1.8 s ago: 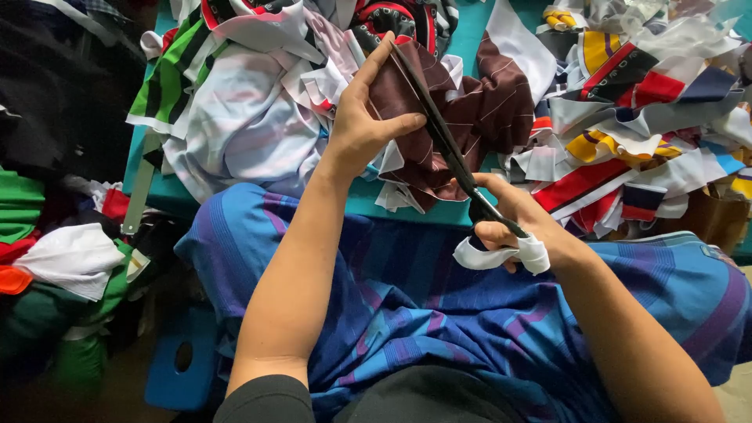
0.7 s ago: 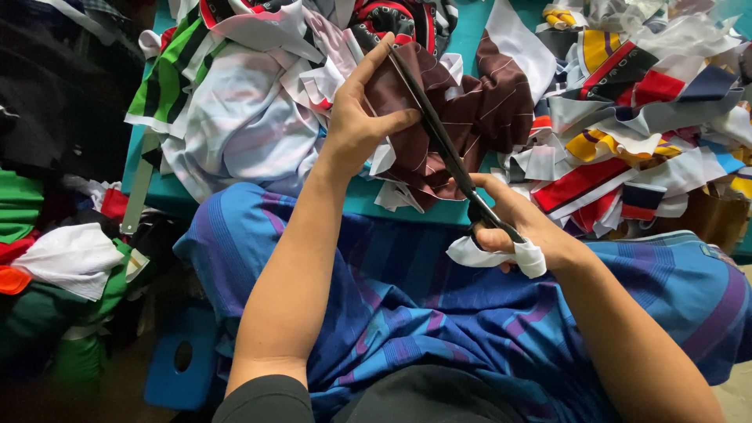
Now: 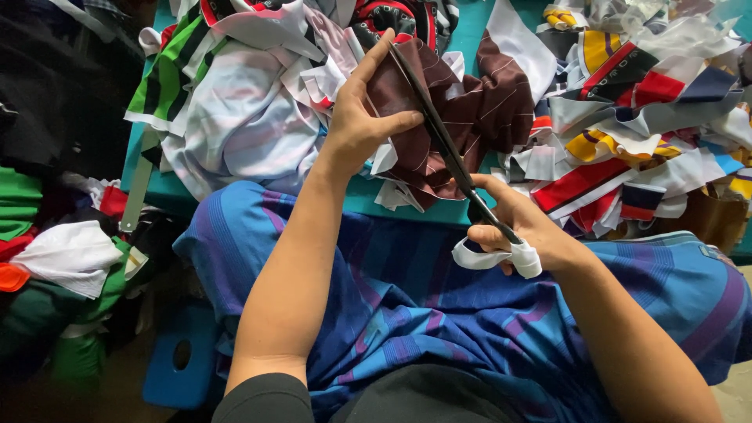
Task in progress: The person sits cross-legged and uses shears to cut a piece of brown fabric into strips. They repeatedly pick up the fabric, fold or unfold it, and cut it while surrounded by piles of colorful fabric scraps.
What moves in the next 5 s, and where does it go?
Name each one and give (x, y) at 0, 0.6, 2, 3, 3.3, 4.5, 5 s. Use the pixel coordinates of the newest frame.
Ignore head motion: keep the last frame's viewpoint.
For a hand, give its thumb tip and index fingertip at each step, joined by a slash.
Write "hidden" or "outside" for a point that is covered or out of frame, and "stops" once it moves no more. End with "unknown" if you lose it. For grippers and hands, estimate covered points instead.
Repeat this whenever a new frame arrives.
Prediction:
left hand: (423, 116)/(393, 32) (427, 123)/(392, 32) (420, 108)/(396, 32) (429, 116)/(393, 35) (409, 94)/(376, 38) (400, 86)/(421, 82) (397, 86)/(417, 81)
right hand: (469, 233)/(451, 186) (471, 231)/(456, 182) (473, 236)/(451, 183) (458, 231)/(443, 190) (456, 230)/(445, 190) (447, 239)/(437, 188) (439, 235)/(437, 189)

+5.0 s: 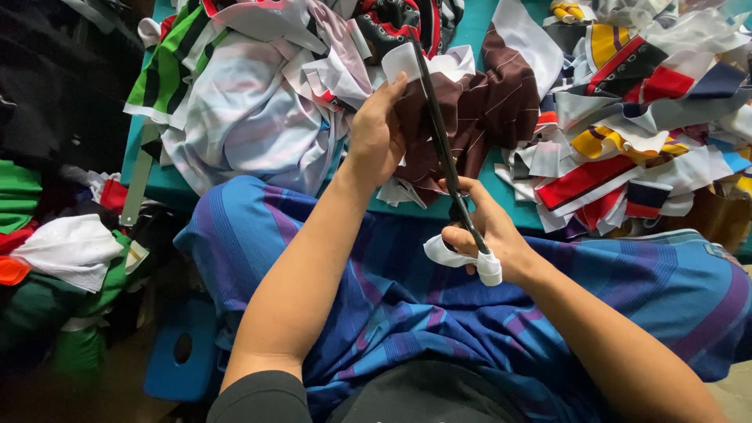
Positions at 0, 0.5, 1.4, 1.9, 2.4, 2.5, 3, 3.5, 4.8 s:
black shears with cloth-wrapped handle: (448, 166) (448, 165) (449, 163) (456, 159) (452, 159) (452, 159) (493, 137) (495, 138) hidden
brown fabric strip with white edges: (416, 129) (418, 130) (420, 130) (430, 133) (428, 133) (428, 133) (430, 147) (454, 151) (450, 155)
left hand: (399, 81)/(420, 75) (404, 85)/(423, 79) (417, 108)/(423, 83) (422, 120)/(435, 94) (425, 119)/(436, 93) (422, 122)/(433, 95) (448, 113)/(444, 118) (459, 137)/(465, 117) (401, 82)/(405, 81)
right hand: (441, 233)/(439, 185) (444, 238)/(439, 186) (438, 233)/(440, 185) (445, 237)/(441, 181) (435, 226)/(438, 186) (434, 224)/(436, 186) (484, 199)/(505, 140) (503, 187)/(506, 144) (488, 222)/(490, 233)

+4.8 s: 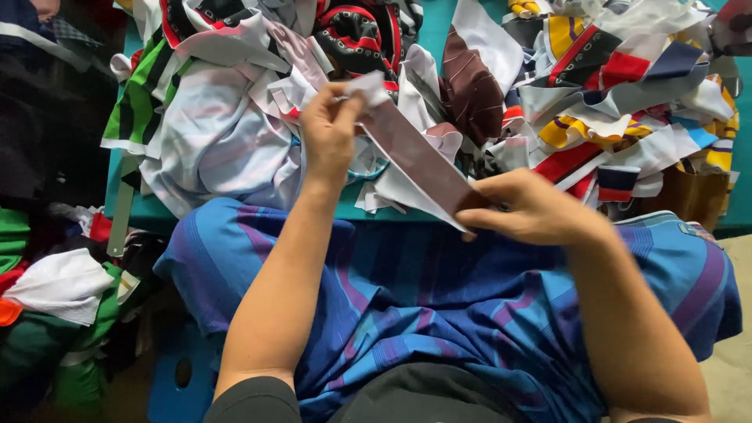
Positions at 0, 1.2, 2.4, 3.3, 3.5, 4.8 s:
brown fabric strip with white edges: (414, 157) (418, 168) (424, 184) (380, 142) (401, 140) (423, 152)
left hand: (361, 91)/(364, 91) (420, 140)/(418, 131) (443, 170)/(444, 165) (297, 109)/(304, 79) (300, 112)/(303, 83) (461, 188)/(449, 188)
right hand: (455, 220)/(460, 230) (429, 204)/(421, 187) (427, 181)/(402, 149) (508, 208)/(514, 208) (506, 194)/(510, 197) (484, 138)/(477, 134)

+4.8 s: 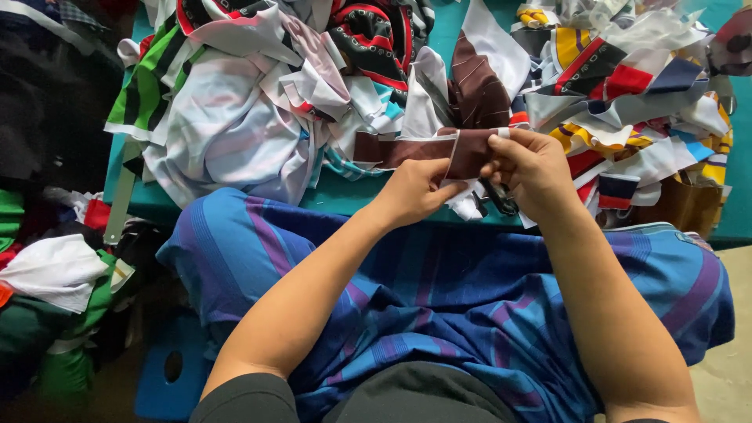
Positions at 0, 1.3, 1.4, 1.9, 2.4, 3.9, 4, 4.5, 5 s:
brown fabric strip with white edges: (432, 150) (441, 141) (439, 142) (444, 144) (438, 161) (447, 156) (446, 157) (469, 152) (485, 151)
left hand: (469, 187)/(456, 187) (459, 165)/(449, 133) (455, 161)/(446, 134) (456, 162)/(440, 142) (442, 124)/(447, 128) (362, 150)/(330, 165) (366, 150)/(342, 147) (374, 184)/(377, 163) (388, 171)/(380, 172)
right hand: (493, 140)/(485, 136) (470, 154)/(454, 154) (476, 141)/(451, 155) (457, 166)/(448, 159) (447, 214)/(436, 189) (559, 169)/(557, 149) (553, 171)/(555, 152) (580, 150)/(574, 145) (608, 131)/(606, 124)

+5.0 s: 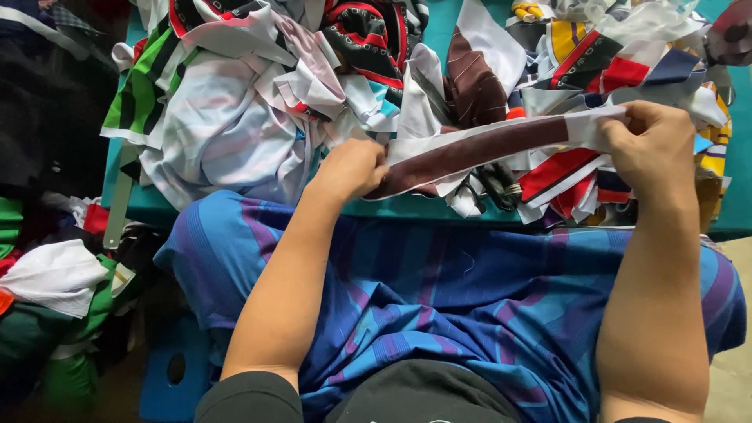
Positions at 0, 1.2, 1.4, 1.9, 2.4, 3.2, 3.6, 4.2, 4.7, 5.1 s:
brown fabric strip with white edges: (482, 147) (412, 154) (412, 163) (409, 172) (408, 173) (487, 150) (512, 147) (519, 142) (510, 126) (498, 111)
left hand: (385, 170)/(377, 171) (442, 184)/(456, 201) (468, 197)/(449, 221) (482, 279)/(478, 237) (506, 215)/(470, 228) (479, 203)/(472, 141) (431, 158)/(442, 115) (405, 193)/(393, 191) (339, 109)/(331, 128) (338, 99)/(318, 102)
right hand: (605, 124)/(602, 117) (456, 169)/(448, 167) (462, 151)/(459, 145) (454, 157)/(449, 154) (451, 153)/(453, 157) (581, 125)/(570, 120) (627, 115)/(619, 121) (660, 114)/(657, 106) (690, 130)/(700, 129) (675, 121)/(681, 134)

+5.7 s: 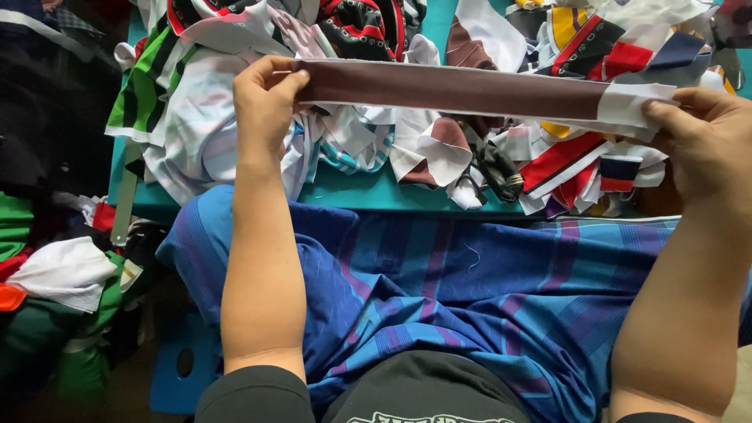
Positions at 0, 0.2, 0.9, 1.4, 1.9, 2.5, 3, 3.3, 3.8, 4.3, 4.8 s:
brown fabric strip with white edges: (472, 92) (462, 89) (444, 87) (432, 92) (440, 123) (444, 148) (445, 150) (444, 149) (440, 149) (436, 142) (423, 150)
left hand: (302, 76)/(304, 70) (297, 70)/(298, 70) (286, 56)/(290, 56) (285, 58)/(290, 57) (354, 77)/(350, 74) (442, 134)/(440, 130) (443, 140)/(442, 135) (445, 136)/(442, 135) (438, 140)/(441, 137) (426, 134)/(432, 134) (407, 129)/(419, 128)
right hand: (643, 102)/(648, 102) (638, 98)/(644, 101) (608, 96)/(616, 77) (581, 90)/(580, 86) (552, 104)/(554, 80) (447, 144)/(446, 137) (444, 139)/(449, 128) (449, 142)/(447, 127) (443, 145)/(440, 128) (437, 150)/(437, 116) (412, 166)/(427, 137)

